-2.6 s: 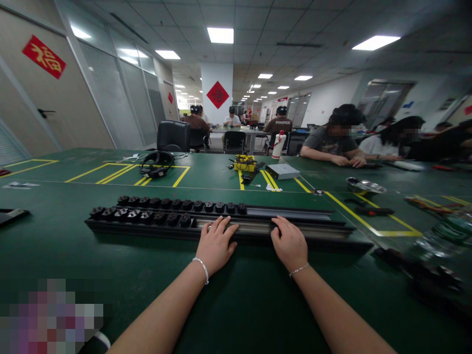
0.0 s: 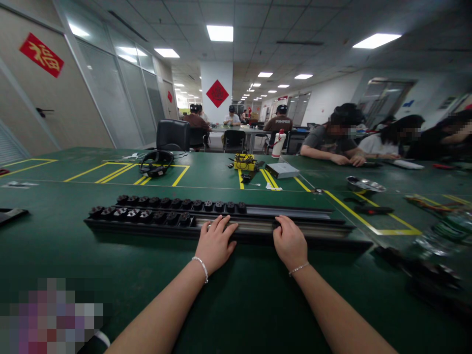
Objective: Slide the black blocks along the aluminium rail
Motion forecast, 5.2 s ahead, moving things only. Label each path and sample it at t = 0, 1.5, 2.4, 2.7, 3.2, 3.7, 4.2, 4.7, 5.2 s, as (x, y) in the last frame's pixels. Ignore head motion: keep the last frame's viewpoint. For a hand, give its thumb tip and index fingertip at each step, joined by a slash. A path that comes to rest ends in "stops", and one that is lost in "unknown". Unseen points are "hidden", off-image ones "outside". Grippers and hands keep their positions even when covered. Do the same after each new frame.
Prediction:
black block: (278, 225) (280, 225) (283, 226) (287, 228) stops
right hand: (280, 228)/(275, 218) (282, 228)/(277, 218) (283, 228)/(281, 217) (284, 229)/(283, 217) (286, 230)/(285, 215) (285, 229)/(284, 220) stops

